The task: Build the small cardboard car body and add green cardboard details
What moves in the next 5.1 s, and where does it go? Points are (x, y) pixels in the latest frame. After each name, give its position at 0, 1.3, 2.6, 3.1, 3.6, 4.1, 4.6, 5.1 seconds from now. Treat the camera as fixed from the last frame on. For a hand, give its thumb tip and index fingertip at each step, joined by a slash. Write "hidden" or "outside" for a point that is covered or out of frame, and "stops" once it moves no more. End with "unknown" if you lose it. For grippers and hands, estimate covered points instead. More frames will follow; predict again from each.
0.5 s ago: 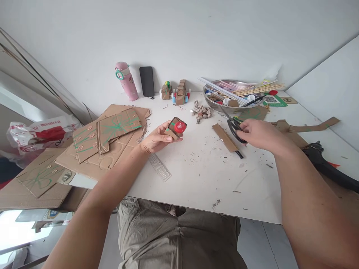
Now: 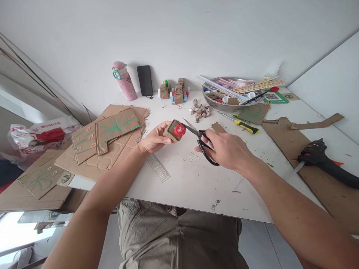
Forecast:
black-handled scissors: (203, 140) (200, 141) (244, 130) (249, 135) stops
right hand: (190, 143)/(204, 146) (190, 143)/(202, 145) (241, 137)/(251, 140) (203, 134)/(199, 138) (189, 135)/(186, 129) (193, 134)/(188, 123) (198, 132)/(193, 122) (197, 134)/(191, 125)

